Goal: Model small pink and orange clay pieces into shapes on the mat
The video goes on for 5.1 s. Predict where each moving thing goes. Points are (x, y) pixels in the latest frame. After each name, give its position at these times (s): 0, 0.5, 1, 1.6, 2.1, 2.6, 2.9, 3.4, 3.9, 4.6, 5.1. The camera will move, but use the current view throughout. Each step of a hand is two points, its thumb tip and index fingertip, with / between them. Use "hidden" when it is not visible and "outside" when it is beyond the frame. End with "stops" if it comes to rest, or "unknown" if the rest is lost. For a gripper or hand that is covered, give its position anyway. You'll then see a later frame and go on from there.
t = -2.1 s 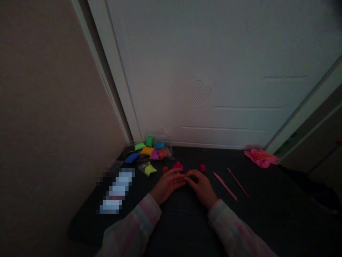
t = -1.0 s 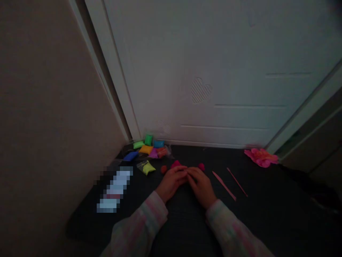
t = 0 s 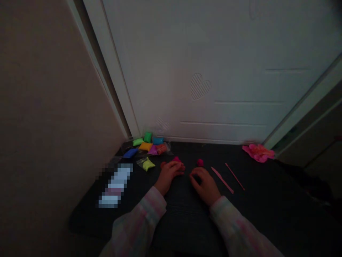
left hand: (182, 164)/(183, 165) (183, 165)/(185, 167) (183, 165)/(185, 167) (184, 166)/(186, 168) (184, 166)/(186, 168) (183, 166)/(186, 168) (184, 166)/(186, 168) (184, 166)/(186, 168) (184, 166)/(186, 168) (186, 167)/(187, 168) (193, 185)/(195, 185)
right hand: (191, 177)/(190, 177) (193, 198)/(189, 186) (194, 202)/(191, 187) (192, 200)/(191, 183) (192, 200)/(194, 182) (193, 200)/(194, 183) (191, 200)/(191, 183) unknown

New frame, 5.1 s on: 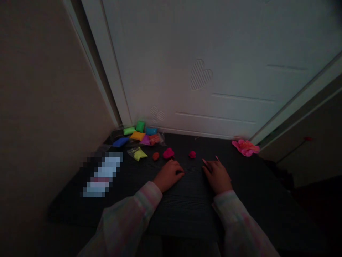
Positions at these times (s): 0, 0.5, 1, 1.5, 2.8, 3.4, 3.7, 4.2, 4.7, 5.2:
pink plastic clay knife: (210, 170) (211, 171) (190, 176) (195, 175) hidden hidden (217, 175) stops
tiny pink clay piece: hidden hidden hidden hidden hidden hidden hidden (181, 161) (183, 166) (192, 160)
left hand: (185, 175)/(186, 175) (182, 169)/(183, 172) (181, 170)/(183, 171) (182, 170)/(183, 171) (182, 169)/(183, 172) (181, 166)/(181, 168) (183, 163)/(182, 165) (182, 163)/(183, 165) (173, 156)/(175, 158) (173, 155)/(175, 158)
right hand: (205, 165)/(204, 162) (208, 165)/(207, 167) (191, 177)/(187, 168) (193, 172)/(192, 163) (188, 175)/(187, 175) (209, 169)/(205, 164) (190, 168)/(188, 160) (183, 166)/(179, 163) (184, 166)/(186, 169) (193, 160)/(190, 163)

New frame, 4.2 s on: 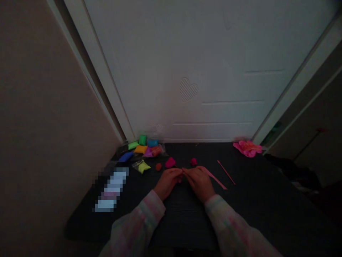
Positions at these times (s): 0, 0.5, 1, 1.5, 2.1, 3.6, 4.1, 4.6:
tiny pink clay piece: (182, 170) (185, 174) (193, 167) (199, 161) (196, 163) (193, 164) (192, 166) (197, 165)
left hand: (183, 171)/(184, 173) (174, 165)/(176, 167) (174, 165)/(176, 168) (191, 184)/(191, 180) (192, 182)/(193, 183) (188, 177)/(188, 179) (190, 181)/(188, 181) (194, 180)/(194, 179)
right hand: (185, 174)/(181, 171) (185, 174)/(189, 177) (193, 167)/(192, 170) (199, 161)/(199, 164) (196, 162)/(200, 165) (193, 164)/(193, 167) (191, 167)/(193, 169) (197, 163)/(196, 168)

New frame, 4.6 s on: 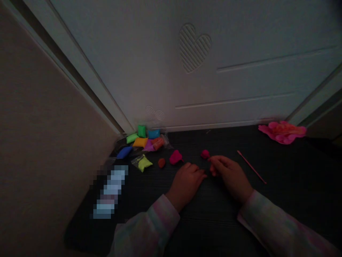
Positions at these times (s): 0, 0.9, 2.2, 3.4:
small pink clay figure: (205, 154) (204, 152) (189, 157) (196, 142)
tiny pink clay piece: (209, 159) (215, 155) (215, 154) (257, 109)
left hand: (206, 177)/(206, 175) (207, 157)/(206, 144) (198, 164)/(192, 147) (202, 153)/(200, 123)
right hand: (210, 157)/(208, 163) (218, 152)/(215, 161) (214, 154)/(215, 161) (253, 123)/(251, 110)

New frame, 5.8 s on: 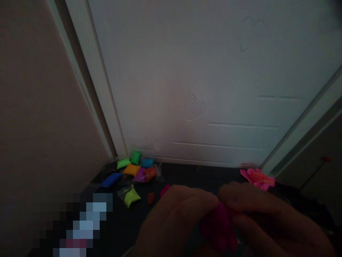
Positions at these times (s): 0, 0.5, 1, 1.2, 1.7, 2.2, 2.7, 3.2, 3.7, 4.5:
small pink clay figure: hidden hidden hidden (204, 193) (194, 194) (194, 199) stops
tiny pink clay piece: (227, 208) (226, 206) (227, 205) (227, 195) (226, 178) (204, 174) (201, 180) (203, 183) (199, 175) (203, 182)
right hand: (233, 218)/(236, 212) (235, 221)/(235, 212) (229, 207)/(227, 204) (234, 197)/(235, 191) (229, 184)/(229, 178) (207, 179)/(204, 176) (203, 188)/(197, 176) (205, 191)/(199, 182) (205, 184)/(199, 179) (205, 188)/(200, 180)

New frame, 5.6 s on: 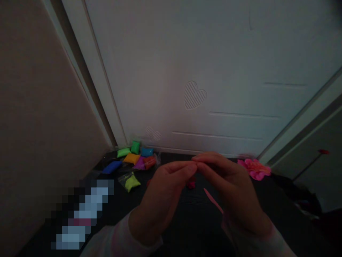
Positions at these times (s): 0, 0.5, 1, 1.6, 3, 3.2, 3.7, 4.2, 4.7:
pink plastic clay knife: (217, 205) (217, 205) (219, 206) (202, 219) (201, 223) (203, 226) (202, 226) (215, 207) (217, 202)
tiny pink clay piece: (196, 163) (194, 163) (192, 193) (190, 216) (190, 216) (190, 216) (190, 216) (190, 216) hidden
left hand: (195, 167)/(204, 167) (194, 166)/(204, 167) (187, 224)/(191, 222) (181, 220)/(187, 215) (180, 219)/(188, 214) (179, 218)/(188, 214) (179, 216)/(188, 210) (182, 213)/(186, 209) (187, 202)/(189, 200)
right hand: (198, 168)/(193, 163) (201, 172)/(194, 162) (218, 207)/(217, 202) (211, 226)/(206, 220) (211, 240)/(199, 228) (212, 241)/(199, 230) (213, 241)/(199, 228) (217, 214)/(215, 205) (217, 202)/(216, 198)

